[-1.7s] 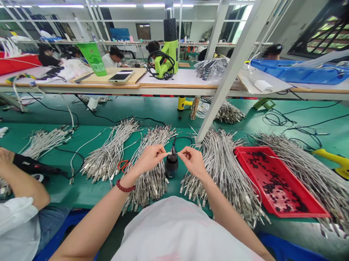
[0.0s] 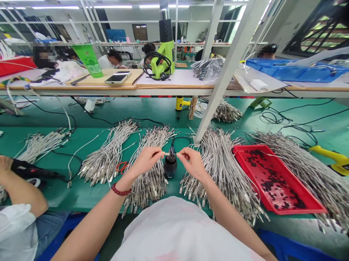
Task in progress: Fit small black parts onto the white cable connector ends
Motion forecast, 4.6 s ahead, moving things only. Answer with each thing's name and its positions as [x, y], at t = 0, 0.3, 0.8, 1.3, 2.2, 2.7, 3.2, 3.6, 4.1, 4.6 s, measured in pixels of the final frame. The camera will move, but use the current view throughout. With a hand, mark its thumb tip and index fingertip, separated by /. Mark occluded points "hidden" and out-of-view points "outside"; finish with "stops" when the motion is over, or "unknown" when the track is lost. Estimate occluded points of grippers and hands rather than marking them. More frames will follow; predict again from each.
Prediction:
white cable with connector and black sleeve: [171, 154] [168, 168] [145, 194] [128, 211] [117, 217] [114, 216] [115, 210] [113, 210] [110, 218] [109, 217]
left hand: [165, 152]/[162, 161] [159, 170]/[159, 176] [133, 200]/[134, 210] [110, 217]/[109, 245] [104, 221]/[95, 257] [99, 222]/[96, 251] [98, 223]/[96, 245] [104, 218]/[100, 239] [104, 223]/[101, 245] [99, 235]/[107, 244]
right hand: [179, 154]/[180, 159] [177, 164]/[181, 173] [158, 184]/[165, 195] [141, 195]/[149, 209] [127, 194]/[137, 210] [124, 192]/[136, 207] [127, 188]/[137, 202] [118, 190]/[130, 205] [104, 204]/[119, 220] [115, 195]/[124, 207]

